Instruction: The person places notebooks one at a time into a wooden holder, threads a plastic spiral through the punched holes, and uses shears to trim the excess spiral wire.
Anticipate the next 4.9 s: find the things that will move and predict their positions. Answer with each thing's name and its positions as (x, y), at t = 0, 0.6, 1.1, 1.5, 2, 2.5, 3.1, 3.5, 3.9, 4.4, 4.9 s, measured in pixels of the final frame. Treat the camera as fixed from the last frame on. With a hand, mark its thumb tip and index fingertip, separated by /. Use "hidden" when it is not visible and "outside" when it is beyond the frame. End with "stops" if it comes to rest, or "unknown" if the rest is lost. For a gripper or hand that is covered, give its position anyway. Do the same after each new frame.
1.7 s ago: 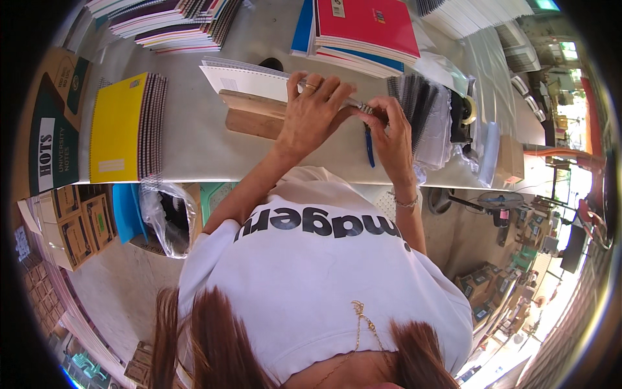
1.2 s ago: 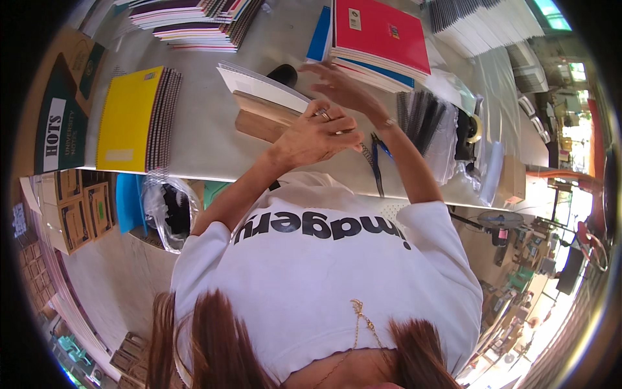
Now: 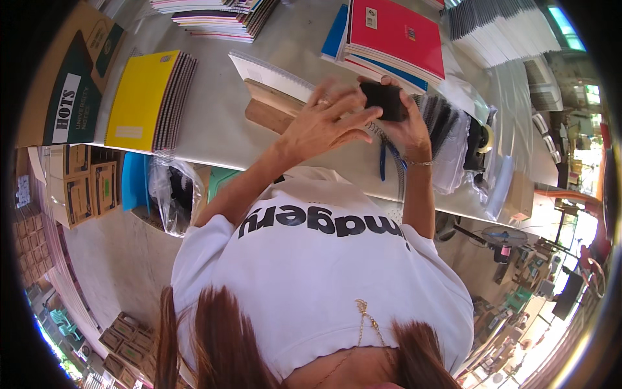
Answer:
white notebook: (283, 86) (279, 78) (271, 72) (267, 72) (269, 78) (270, 81) (284, 90) (282, 92) (273, 86) (286, 95) (297, 92)
black spiral coil: (385, 139) (375, 134) (367, 144) (319, 110) (362, 162) (348, 132) (354, 142) (346, 132) (362, 146) (339, 125) (342, 116)
black rubber pad: (383, 101) (382, 118) (358, 116) (350, 138) (334, 120) (332, 81) (315, 103) (307, 86) (293, 102) (299, 73) (295, 70)
left hand: (364, 137)/(362, 116) (350, 124)/(335, 100) (335, 126)/(325, 103) (322, 123)/(322, 99) (318, 131)/(314, 81) (330, 131)/(311, 73) (292, 98)/(280, 73) (292, 105)/(279, 78) (288, 95)/(276, 68) (289, 102)/(270, 61) (300, 92)/(274, 43)
right hand: (405, 92)/(379, 82) (376, 115)/(366, 103) (350, 124)/(348, 106) (337, 145)/(330, 116) (321, 132)/(321, 106) (314, 108)/(316, 86) (308, 112)/(304, 85) (302, 105)/(298, 82) (294, 129)/(281, 104) (288, 90)/(283, 74) (282, 79)/(271, 63)

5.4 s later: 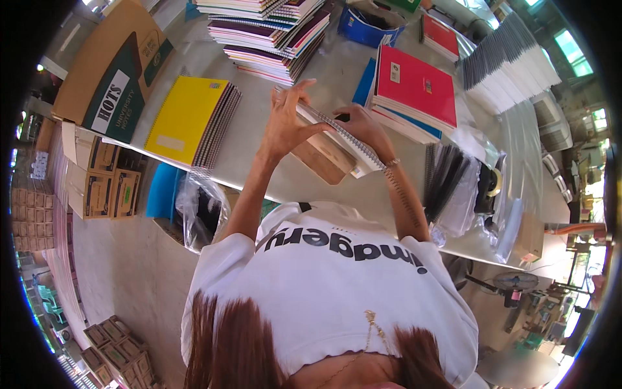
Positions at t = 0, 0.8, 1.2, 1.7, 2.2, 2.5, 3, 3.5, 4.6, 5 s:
white notebook: (337, 136) (343, 134) (337, 134) (339, 135) (338, 131) (335, 133) (342, 133) (340, 133) (351, 159) (355, 159)
black spiral coil: (367, 152) (372, 143) (355, 141) (364, 141) (357, 133) (354, 133) (355, 127) (352, 126) (355, 153) (359, 154)
black rubber pad: (342, 118) (350, 104) (345, 107) (335, 103) (331, 87) (325, 84) (346, 107) (328, 73) (385, 145) (385, 145)
wooden holder: (324, 154) (324, 154) (324, 154) (324, 154) (324, 154) (324, 154) (324, 154) (324, 154) (334, 167) (336, 168)
left hand: (329, 132)/(313, 83) (324, 115)/(304, 84) (317, 114)/(302, 85) (312, 108)/(301, 81) (302, 98)/(291, 70) (300, 95)/(295, 72) (303, 96)/(293, 69) (301, 95)/(294, 69) (307, 146)/(301, 135) (302, 144)/(302, 137)
right hand: (332, 123)/(335, 115) (334, 101)/(332, 103) (326, 98)/(327, 102) (322, 94)/(326, 99) (315, 85)/(316, 95) (314, 86)/(315, 92) (317, 100)/(333, 96) (312, 74)/(308, 81) (392, 166)/(404, 148) (397, 205)/(411, 197)

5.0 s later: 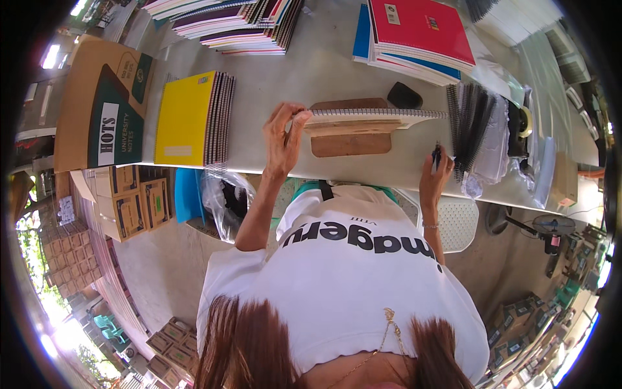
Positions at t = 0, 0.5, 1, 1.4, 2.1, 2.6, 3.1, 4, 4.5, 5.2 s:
white notebook: (371, 119) (376, 114) (374, 109) (368, 115) (145, 132) (194, 126) (192, 118) (184, 119) stops
black spiral coil: (374, 112) (373, 104) (372, 95) (371, 105) (146, 107) (220, 117) (213, 117) (207, 119) stops
blue-handled shears: (436, 159) (319, 143) (318, 169) (393, 154) (429, 146) (428, 144) (429, 140) (432, 149) stops
pink notebook: (421, 27) (421, 27) (421, 27) (421, 27) (421, 27) (421, 27) (421, 27) (421, 27) (418, 22) (441, 69)
left hand: (308, 115)/(306, 107) (304, 116)/(303, 107) (300, 119)/(304, 109) (310, 120)/(313, 106) (92, 122)/(94, 103) (198, 111)/(186, 102) (190, 115)/(179, 103) (320, 131)/(326, 106) (324, 118)/(330, 95) (330, 110)/(331, 90)
right hand: (427, 157)/(441, 146) (318, 152)/(323, 126) (312, 145)/(310, 132) (394, 155)/(395, 139) (425, 144)/(431, 131) (425, 144)/(432, 132) (429, 141)/(435, 129) (438, 60)/(436, 41) (447, 57)/(439, 39) (513, 94)/(511, 79)

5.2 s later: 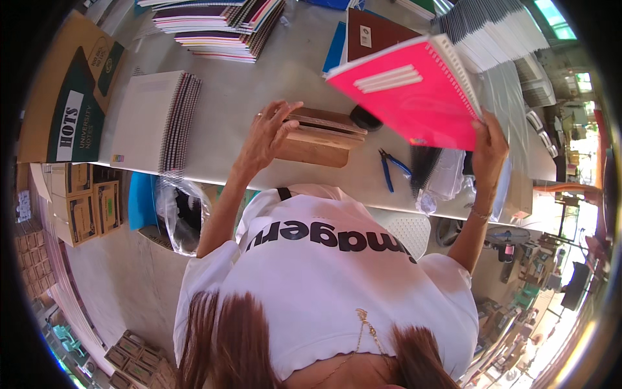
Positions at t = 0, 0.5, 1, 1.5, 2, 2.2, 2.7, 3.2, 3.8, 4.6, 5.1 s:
pink notebook: (413, 95) (400, 125) (330, 121) (323, 123) (309, 107) (309, 107) (302, 105) (301, 102) (294, 113) (297, 105) (292, 103)
black spiral coil: hidden hidden hidden hidden hidden hidden (450, 190) (417, 175) (384, 148) (381, 137) (386, 158)
left hand: (296, 124)/(298, 104) (295, 120)/(302, 98) (285, 122)/(262, 85) (284, 128)/(269, 102) (252, 99)/(220, 74) (330, 142)/(323, 119) (374, 139)/(363, 117) (371, 129)/(363, 115) (361, 148)/(357, 138) (365, 139)/(370, 123) (361, 152)/(367, 141)
right hand: (477, 122)/(477, 109) (460, 142)/(460, 131) (386, 127)/(383, 110) (402, 142)/(399, 127) (426, 166)/(428, 172) (425, 168)/(427, 173) (464, 176)/(463, 176) (430, 139)/(431, 131) (383, 154)/(381, 144) (383, 142)/(382, 137) (363, 127)/(367, 112)

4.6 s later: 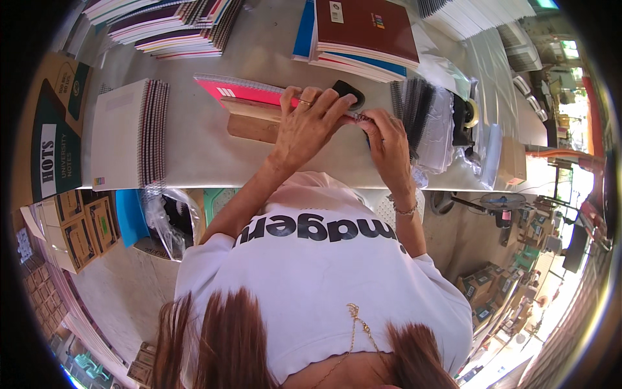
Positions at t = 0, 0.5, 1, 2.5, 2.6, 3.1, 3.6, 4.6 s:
black rubber pad: (348, 94) (344, 93) (352, 95) (351, 103) (366, 101) (358, 95) (342, 95) (344, 81)
pink notebook: (266, 96) (261, 95) (257, 95) (267, 96) (269, 97) (270, 94) (273, 99) (289, 93)
black spiral coil: (362, 118) (369, 140) (371, 136) (362, 128) (359, 125) (359, 127) (362, 126) (371, 116)
wooden holder: (259, 121) (259, 121) (259, 121) (259, 121) (259, 121) (259, 121) (249, 138) (269, 137)
left hand: (344, 121)/(348, 104) (342, 136)/(346, 124) (346, 129)/(350, 114) (331, 124)/(307, 101) (332, 123)/(309, 100) (327, 121)/(311, 91) (326, 117)/(307, 78) (311, 98)/(286, 72)
right hand: (363, 124)/(362, 118) (342, 106)/(344, 89) (364, 95)/(344, 81) (341, 111)/(333, 96) (361, 114)/(337, 99) (336, 104)/(328, 90) (334, 100)/(329, 87) (329, 85)/(330, 79)

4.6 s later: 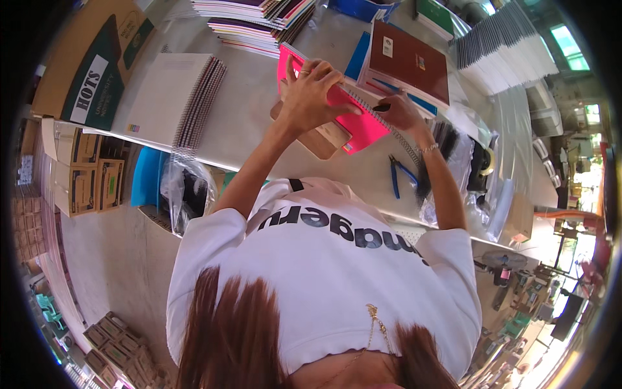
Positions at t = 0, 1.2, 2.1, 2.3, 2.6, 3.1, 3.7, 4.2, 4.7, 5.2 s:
black rubber pad: (382, 108) (356, 94) (344, 85) (350, 77) (345, 71) (344, 55) (322, 64) (317, 54) (327, 73) (392, 126)
pink notebook: (335, 103) (330, 105) (334, 107) (334, 104) (333, 105) (333, 103) (328, 102) (325, 102) (334, 103) (348, 129)
black spiral coil: (400, 138) (386, 134) (380, 135) (380, 124) (379, 127) (362, 107) (352, 114) (343, 104) (348, 101) (353, 121)
wooden holder: (315, 129) (307, 128) (307, 128) (307, 128) (307, 128) (307, 128) (307, 128) (307, 128) (307, 128) (326, 149)
left hand: (353, 112)/(338, 85) (349, 106)/(342, 68) (324, 91)/(305, 53) (327, 92)/(308, 56) (326, 92)/(307, 56) (310, 74)/(299, 42) (293, 62)/(292, 41) (290, 61)/(287, 36) (289, 64)/(288, 46) (299, 115)/(296, 105)
right hand: (368, 107)/(370, 104) (360, 74)/(350, 84) (339, 73)/(335, 80) (344, 61)/(335, 72) (338, 59)/(328, 70) (340, 47)/(321, 61) (319, 48)/(311, 57) (314, 43)/(308, 59) (319, 62)/(312, 75) (385, 150)/(405, 134)

